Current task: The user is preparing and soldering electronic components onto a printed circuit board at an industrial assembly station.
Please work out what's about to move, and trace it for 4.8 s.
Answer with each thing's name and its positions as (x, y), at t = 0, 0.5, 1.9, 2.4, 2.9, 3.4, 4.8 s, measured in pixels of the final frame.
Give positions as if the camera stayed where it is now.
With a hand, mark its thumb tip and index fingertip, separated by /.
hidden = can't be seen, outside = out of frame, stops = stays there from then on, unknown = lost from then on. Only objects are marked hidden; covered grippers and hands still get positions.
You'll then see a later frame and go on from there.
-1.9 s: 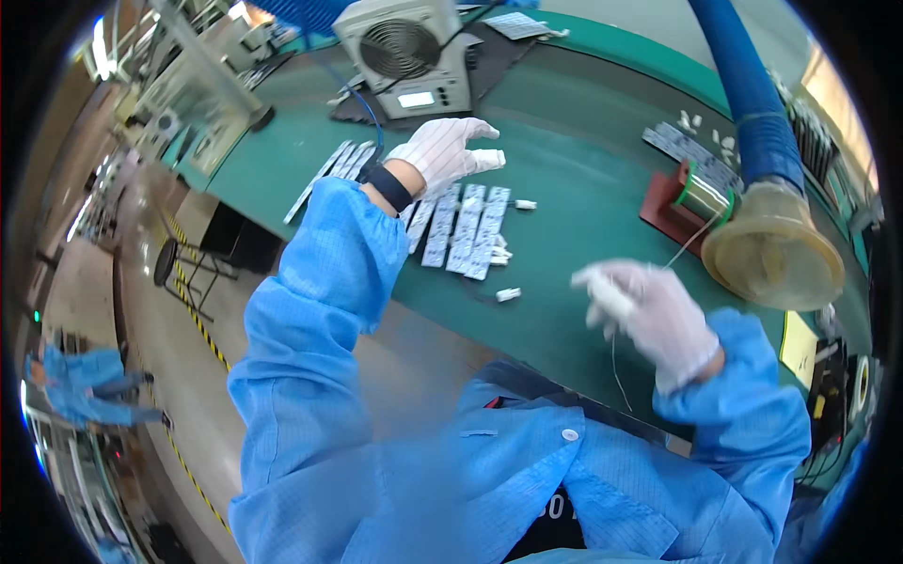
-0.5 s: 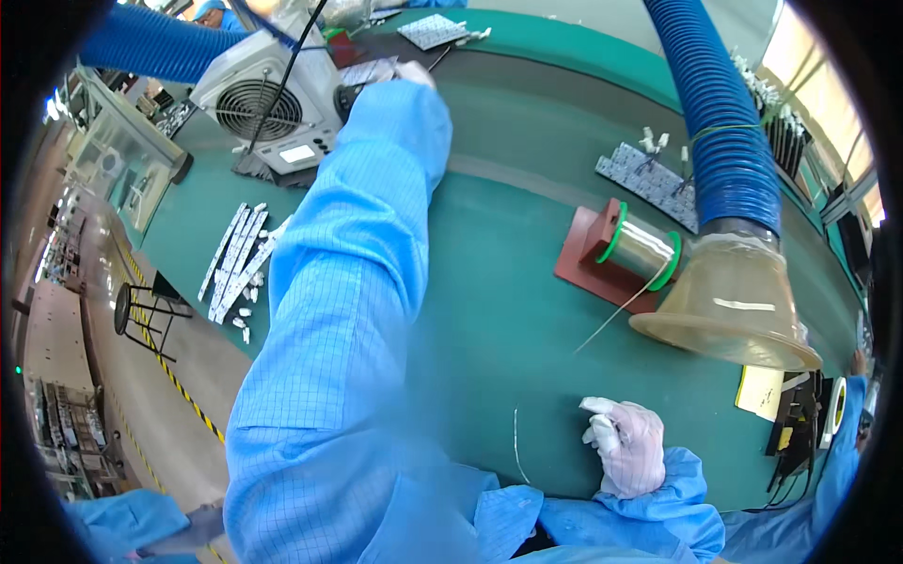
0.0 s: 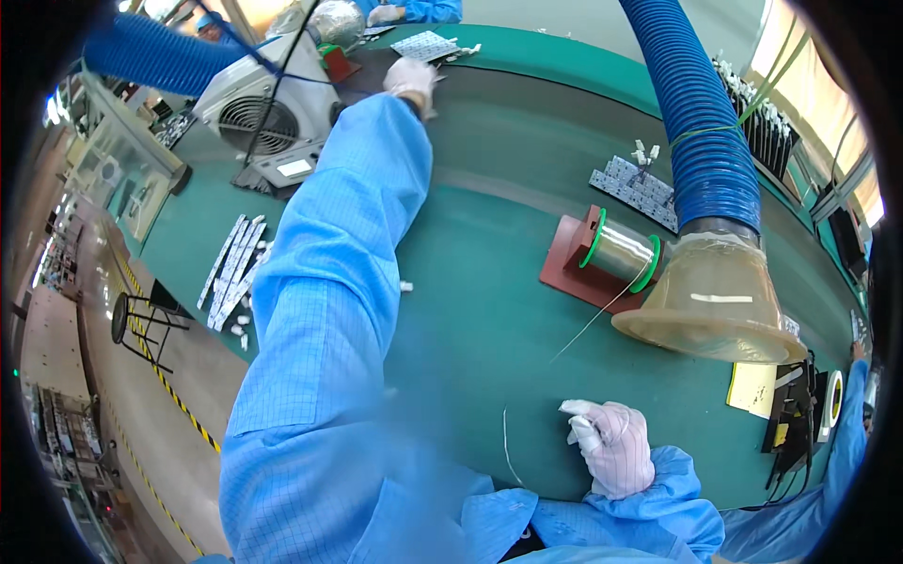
white multi-strip LED circuit panel: (348, 90) (457, 148) (400, 406) (385, 379) (326, 353) (343, 359) hidden
bunch of loose LED circuit strips: (335, 336) (335, 336) (257, 302) (262, 280) stops
left hand: (428, 94)/(420, 87) outside (277, 346)/(285, 306) (348, 292)/(357, 251) (318, 248)/(321, 232) (343, 246)/(360, 229) (531, 532)/(522, 487)
right hand: (573, 423)/(568, 410) (592, 451)/(622, 383) (356, 278)/(334, 177) (401, 313)/(446, 282) (329, 269)/(370, 266) (360, 241)/(376, 222) (661, 356)/(529, 316)

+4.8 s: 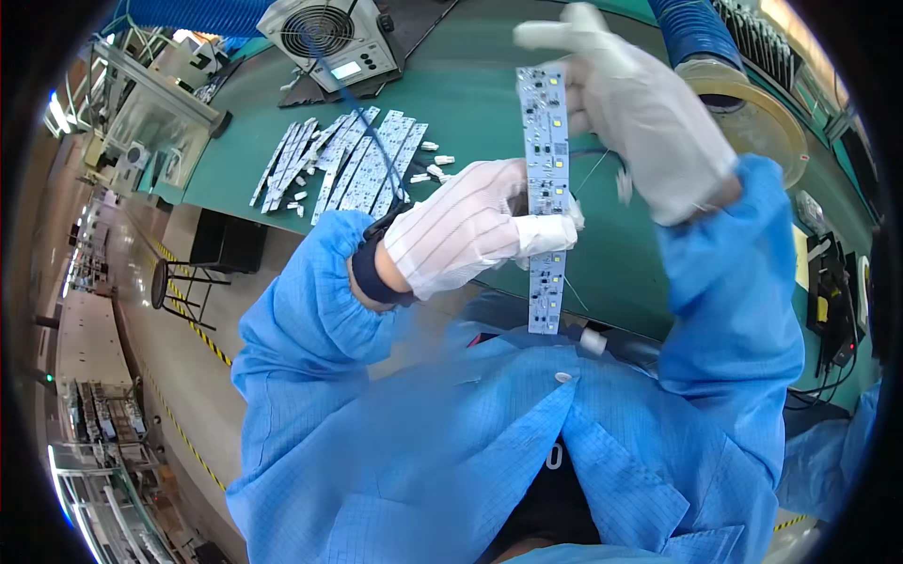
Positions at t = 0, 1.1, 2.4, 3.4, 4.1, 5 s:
LED circuit strip with three connectors: (546, 197) (588, 231) (592, 249) (605, 246) (600, 242) (582, 217)
left hand: (570, 233)/(560, 224) (607, 210)/(624, 203) (541, 253)/(521, 177) (549, 250)/(531, 182) (532, 231)/(517, 171) (478, 160)/(501, 157)
right hand: (571, 9)/(529, 49) (667, 273)/(694, 220) (668, 295)/(694, 245) (676, 285)/(702, 241) (672, 291)/(699, 245) (686, 275)/(694, 241)

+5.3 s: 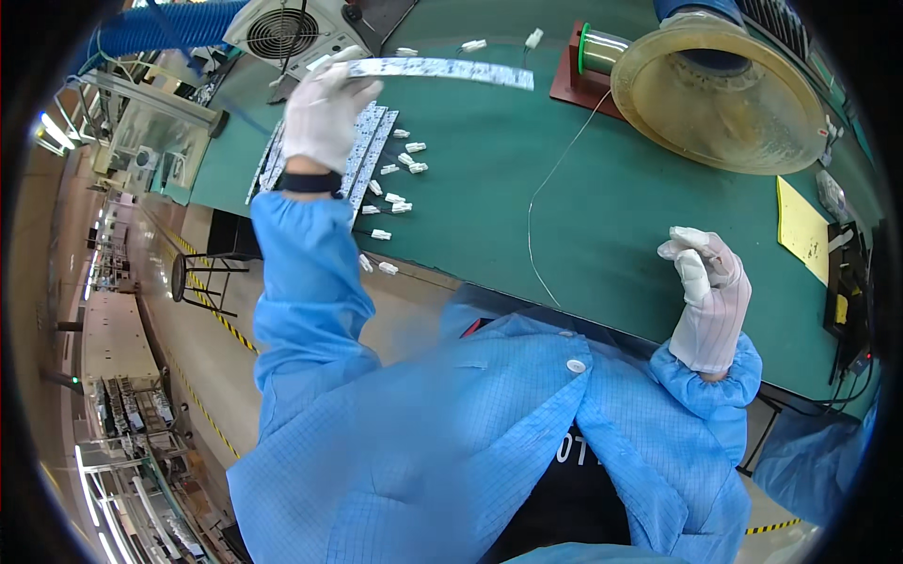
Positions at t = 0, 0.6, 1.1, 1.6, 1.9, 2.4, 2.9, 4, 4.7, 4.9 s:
LED circuit strip with three connectors: (440, 69) (470, 72) stops
LED circuit strip with three connectors: (371, 158) (358, 160) (416, 185) (296, 142) (506, 184) (544, 216) (564, 208) (576, 215) (577, 226) (570, 229)
left hand: (365, 79)/(360, 52) (367, 183)/(351, 179) (419, 189)/(402, 173) (324, 135)/(320, 112) (517, 172)/(540, 153) (518, 185)/(568, 169) (522, 248)/(530, 178) (491, 233)/(463, 169) (479, 227)/(460, 194) (466, 226)/(459, 193)
right hand: (679, 253)/(675, 232) (674, 250)/(668, 238) (675, 246)/(667, 239) (669, 251)/(663, 237) (609, 289)/(650, 212) (620, 277)/(658, 224) (641, 265)/(670, 223) (656, 259)/(672, 215) (670, 261)/(668, 243) (662, 261)/(666, 236)

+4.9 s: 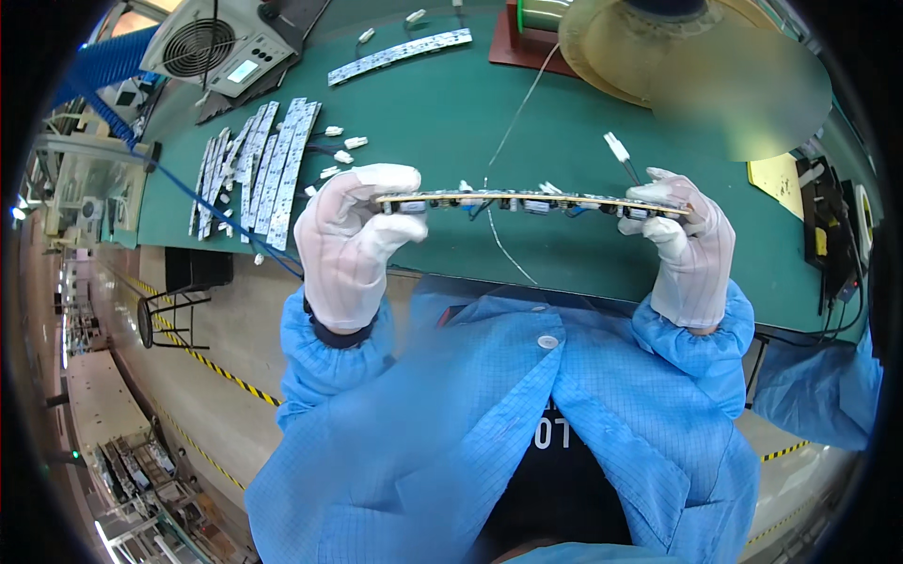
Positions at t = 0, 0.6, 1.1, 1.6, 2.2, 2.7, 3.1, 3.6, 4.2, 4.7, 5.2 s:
LED circuit strip with three connectors: (533, 202) (394, 52) (402, 60) stops
LED circuit strip with three connectors: (291, 173) (294, 168) (295, 164) (267, 173) (500, 175) (498, 193) (532, 178) (528, 186) (523, 198) (537, 199) (535, 198)
left hand: (419, 220)/(404, 183) (322, 96)/(309, 80) (299, 181)/(277, 175) (281, 143)/(281, 115) (515, 238)/(512, 137) (448, 160)/(479, 104) (415, 217)/(406, 185) (425, 238)/(377, 143) (423, 231)/(386, 169) (422, 224)/(395, 187) (422, 221)/(395, 198)
right hand: (644, 224)/(638, 194) (636, 210)/(635, 170) (636, 208)/(631, 180) (619, 227)/(616, 191) (595, 241)/(615, 185) (592, 253)/(617, 189) (630, 247)/(646, 180) (625, 248)/(641, 181) (624, 251)/(636, 190) (650, 238)/(636, 205) (652, 238)/(633, 214)

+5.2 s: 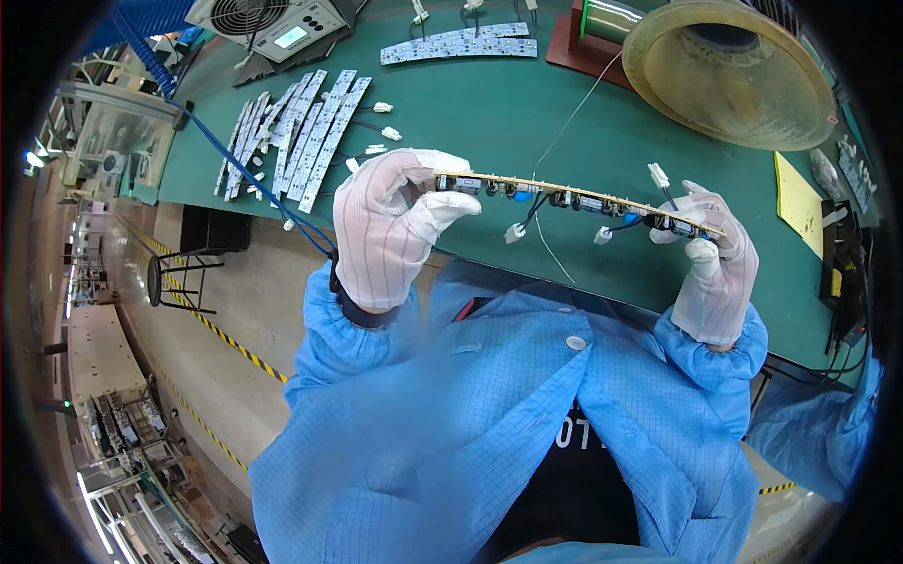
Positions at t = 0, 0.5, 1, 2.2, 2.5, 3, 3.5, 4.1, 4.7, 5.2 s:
LED circuit strip with three connectors: (581, 197) (577, 198) (457, 58) stops
LED circuit strip with three connectors: hidden hidden hidden (317, 132) (241, 119) (551, 164) (563, 188) (570, 179) (577, 189) (562, 188)
left hand: (474, 202)/(449, 176) (453, 190)/(434, 187) (337, 75)/(350, 66) (329, 140)/(311, 137) (301, 126)/(268, 106) (521, 130)/(568, 128) (540, 157)/(576, 149) (544, 183)/(538, 117) (496, 217)/(460, 138) (462, 198)/(441, 128)
right hand: (692, 250)/(672, 226) (693, 251)/(670, 242) (669, 228)/(673, 185) (667, 215)/(665, 202) (658, 217)/(662, 203) (626, 254)/(667, 181) (648, 250)/(677, 198) (653, 250)/(682, 198) (670, 258)/(685, 192) (652, 256)/(680, 195)

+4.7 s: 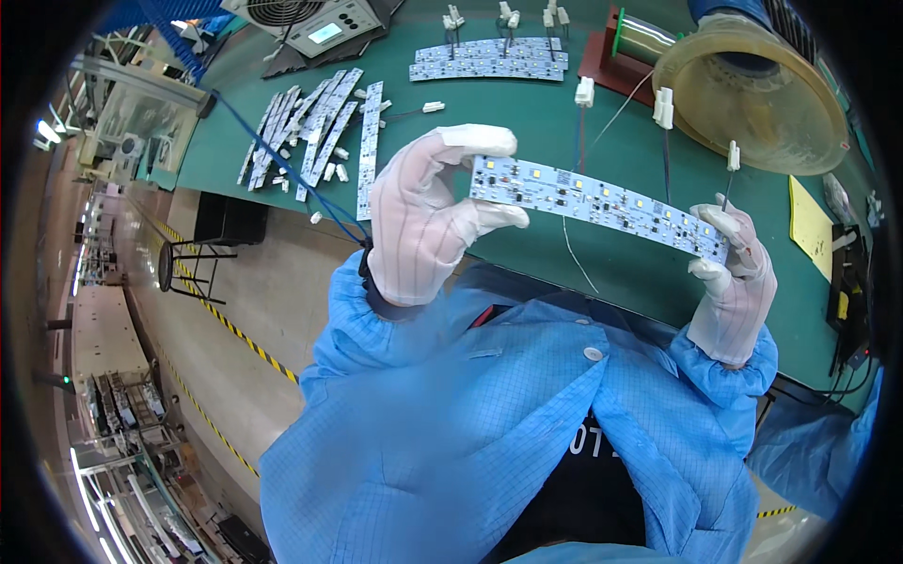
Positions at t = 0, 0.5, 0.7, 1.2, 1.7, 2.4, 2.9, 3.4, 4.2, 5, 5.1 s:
LED circuit strip with three connectors: (602, 202) (587, 200) (586, 200) (590, 200) (482, 80) stops
LED circuit strip with three connectors: (368, 149) (368, 149) (368, 149) (368, 149) (356, 135) (344, 121) (572, 193) (602, 195) (595, 199) stops
left hand: (528, 223)/(498, 145) (495, 203)/(479, 134) (472, 190)/(463, 128) (465, 186)/(459, 132) (404, 72)/(399, 59) (360, 125)/(330, 96) (581, 170)/(591, 169) (473, 192)/(455, 108) (514, 230)/(487, 144) (489, 197)/(468, 136) (486, 196)/(468, 136)
right hand: (687, 271)/(703, 210) (670, 270)/(698, 213) (663, 277)/(696, 215) (662, 273)/(692, 214) (670, 240)/(679, 205) (665, 237)/(674, 216) (639, 269)/(675, 198) (673, 262)/(694, 210) (682, 253)/(695, 203) (659, 258)/(690, 207) (660, 260)/(690, 210)

